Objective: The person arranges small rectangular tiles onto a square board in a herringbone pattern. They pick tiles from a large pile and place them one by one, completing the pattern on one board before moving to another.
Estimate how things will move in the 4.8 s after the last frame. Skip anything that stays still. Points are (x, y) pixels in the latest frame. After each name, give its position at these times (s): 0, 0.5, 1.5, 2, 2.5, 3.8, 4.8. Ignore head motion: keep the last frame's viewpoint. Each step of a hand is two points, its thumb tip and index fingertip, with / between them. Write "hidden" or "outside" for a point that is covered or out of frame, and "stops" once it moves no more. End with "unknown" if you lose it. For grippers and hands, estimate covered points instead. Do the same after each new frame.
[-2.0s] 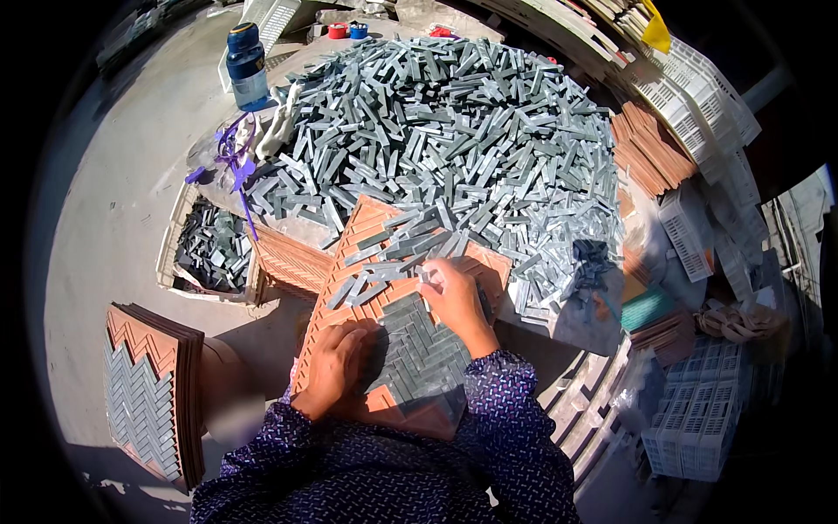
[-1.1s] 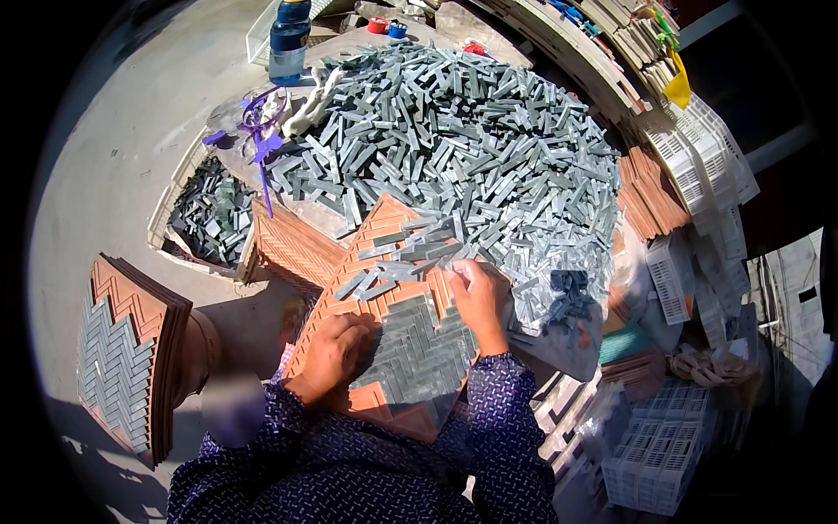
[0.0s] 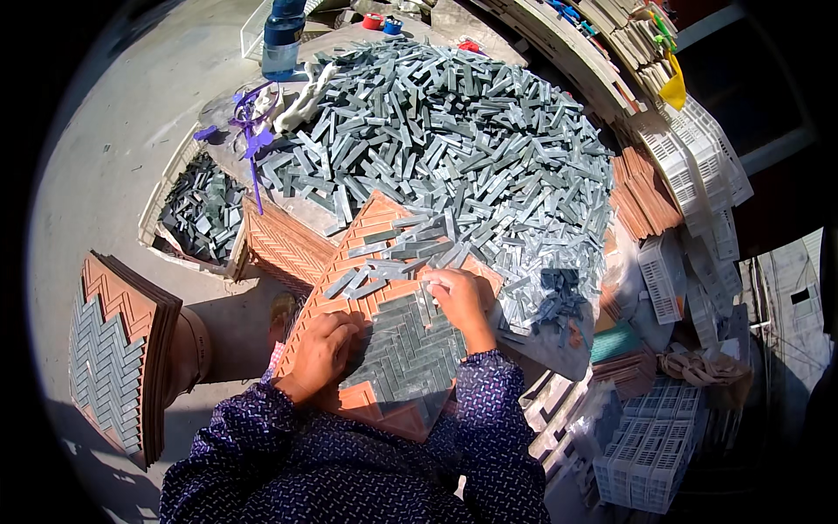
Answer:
gray rectangular tile: hidden hidden (393, 265) (423, 286) (422, 301) hidden hidden
gray rectangular tile: hidden hidden hidden hidden hidden (336, 351) (334, 376)
left hand: (348, 336)/(355, 331) (349, 336)/(357, 330) (268, 320)/(277, 319) (182, 226)/(188, 225) (221, 302)/(226, 300) (292, 338)/(295, 333) (289, 338)/(293, 333)
right hand: (433, 286)/(427, 275) (427, 298)/(425, 279) (395, 280)/(396, 263) (426, 292)/(428, 268) (428, 301)/(424, 283) (346, 366)/(345, 346) (329, 364)/(329, 353)

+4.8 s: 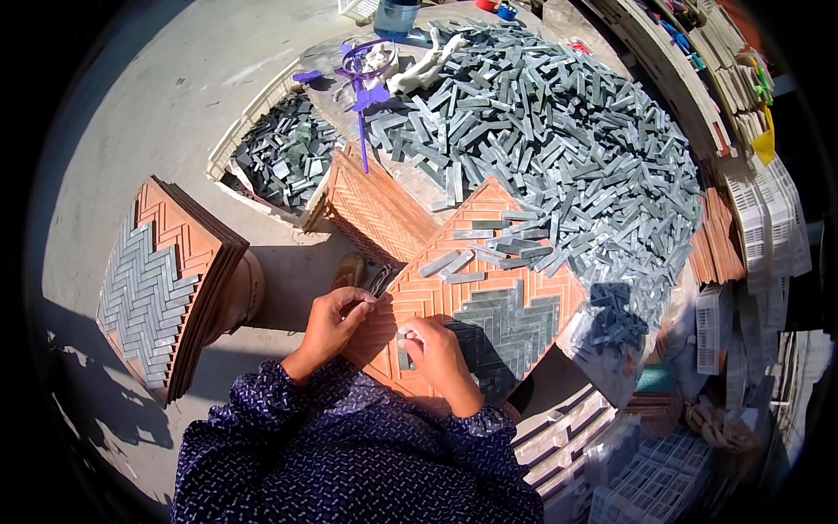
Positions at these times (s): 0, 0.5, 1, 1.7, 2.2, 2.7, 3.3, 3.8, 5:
gray rectangular tile: (439, 263) (443, 262) (402, 349) hidden hidden hidden hidden hidden hidden
gray rectangular tile: (457, 263) (457, 263) (457, 263) (415, 280) (381, 333) (383, 332) (392, 327) (410, 330) hidden
gray rectangular tile: (465, 278) (465, 278) (465, 278) (450, 290) (413, 336) (409, 342) (411, 344) hidden hidden
light gray rectangular tile: hidden hidden (456, 264) (456, 264) (456, 264) (456, 264) (456, 264) (456, 264) (390, 321)
left hand: (365, 306)/(369, 302) (420, 285)/(424, 275) (375, 295)/(378, 287) (393, 296)/(398, 277) (361, 345)/(366, 330) (360, 340)/(365, 327) (364, 335)/(369, 322) (373, 328)/(379, 322) (375, 321)/(380, 312)
right hand: (401, 341)/(405, 330) (403, 353)/(406, 337) (400, 373)/(405, 343) (450, 298)/(450, 282) (416, 321)/(414, 309) (413, 342)/(410, 320) (427, 359)/(429, 343) (439, 363)/(443, 350) (457, 381)/(462, 370)

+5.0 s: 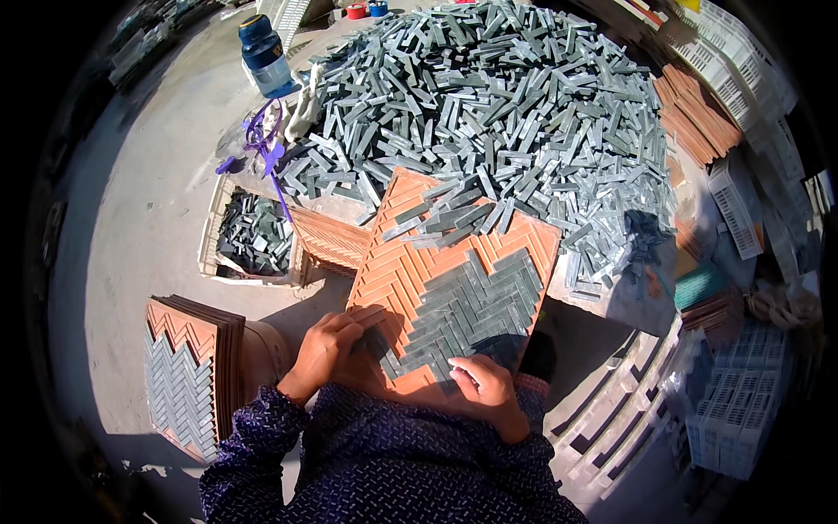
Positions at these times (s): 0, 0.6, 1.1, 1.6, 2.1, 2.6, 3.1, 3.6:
gray rectangular tile: (401, 229) (392, 244) (367, 320) (365, 320) (366, 321) (371, 318) (371, 321) hidden
left hand: (357, 342)/(357, 333) (377, 272)/(374, 262) (351, 331)/(351, 323) (349, 335)/(353, 324) (346, 329)/(351, 320) (360, 330)/(357, 318) (385, 374)/(346, 323) (401, 360)/(378, 305)

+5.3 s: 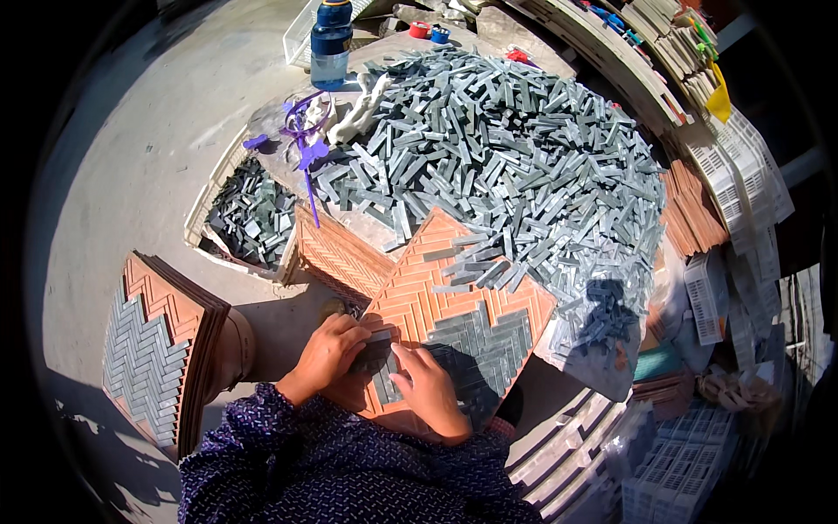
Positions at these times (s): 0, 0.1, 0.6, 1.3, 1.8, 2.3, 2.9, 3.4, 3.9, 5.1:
gray rectangular tile: (452, 290) (452, 290) (452, 290) (423, 290) (430, 341) (405, 364) (400, 356) hidden hidden hidden
gray rectangular tile: hidden hidden hidden hidden hidden hidden hidden (459, 269) (407, 337) hidden
left hand: (360, 347)/(366, 335) (364, 344)/(370, 332) (364, 340)/(369, 330) (413, 318)/(414, 304) (403, 348)/(407, 338) (391, 331)/(393, 322) (357, 340)/(358, 335) (391, 375)/(405, 357) (393, 391)/(401, 360) (411, 280)/(412, 272)
right hand: (395, 374)/(398, 347) (403, 377)/(408, 353) (419, 386)/(423, 370) (438, 361)/(441, 350) (434, 356)/(441, 340) (403, 373)/(412, 363) (393, 375)/(408, 359) (460, 289)/(458, 273) (410, 330)/(413, 320) (469, 308)/(470, 295)

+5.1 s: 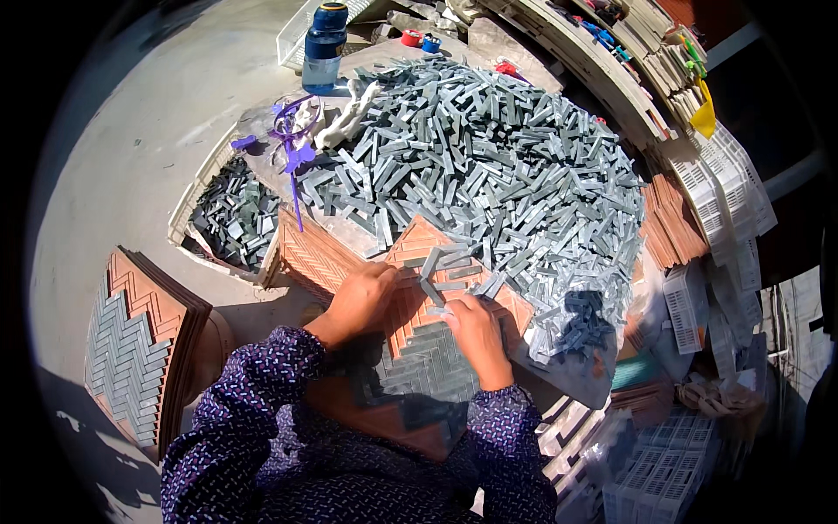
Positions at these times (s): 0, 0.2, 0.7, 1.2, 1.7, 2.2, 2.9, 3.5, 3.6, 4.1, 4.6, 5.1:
gray rectangular tile: (433, 293) (435, 299) (402, 328) (395, 336) (396, 340) hidden hidden hidden hidden hidden hidden hidden
gray rectangular tile: (429, 263) (428, 264) (430, 296) (430, 296) (430, 296) (430, 296) (405, 315) (399, 319) (399, 320) hidden hidden hidden
gray rectangular tile: hidden hidden (391, 262) (367, 326) (371, 327) (366, 322) hidden hidden hidden hidden hidden hidden
left hand: (391, 286)/(392, 277) (418, 281)/(414, 270) (388, 285)/(382, 272) (356, 337)/(355, 322) (357, 336)/(359, 325) (353, 331)/(358, 321) (346, 340)/(355, 324) (347, 341)/(357, 324) (347, 341)/(355, 325) (359, 331)/(357, 319) (227, 282)/(222, 268) (273, 308)/(275, 300)
right hand: (447, 314)/(449, 301) (444, 319)/(445, 313) (399, 338)/(403, 317) (396, 336)/(396, 318) (394, 346)/(397, 327) (378, 324)/(377, 313) (406, 304)/(410, 292) (401, 324)/(401, 304) (401, 327)/(401, 305) (403, 315)/(404, 304) (415, 295)/(417, 284) (390, 315)/(405, 311)

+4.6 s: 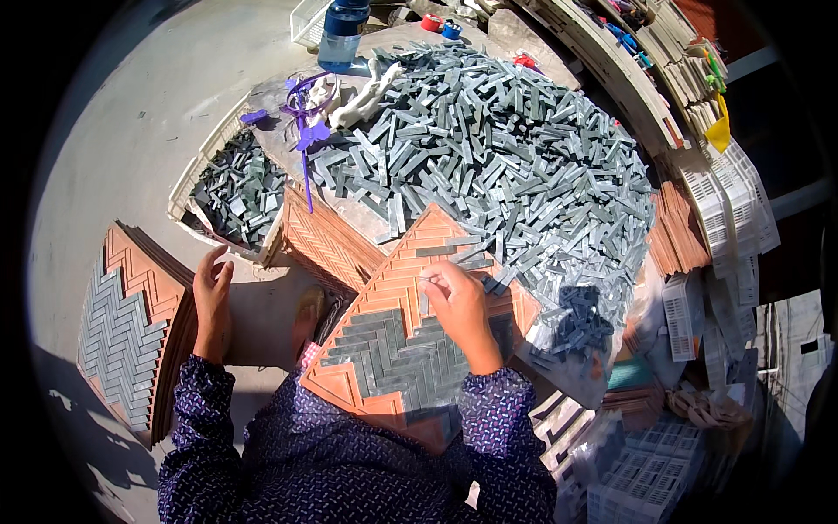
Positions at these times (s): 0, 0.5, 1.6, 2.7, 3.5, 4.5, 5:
dark gray rectangular tile: (436, 250) (436, 250) (436, 250) (436, 250) (421, 267) (375, 285) (380, 297)
light gray rectangular tile: hidden hidden hidden hidden (470, 283) (409, 305) (410, 297)
left hand: (228, 262)/(223, 247) (275, 291)/(278, 282) (398, 305)/(405, 292) (365, 302)/(369, 293) (396, 270)/(402, 253) (357, 296)/(361, 286) (361, 309)/(367, 300)
right hand: (425, 285)/(427, 274) (397, 304)/(413, 301) (438, 396)/(444, 388) (452, 401)/(456, 395) (457, 352)/(461, 345) (411, 295)/(408, 285) (405, 299)/(413, 285)

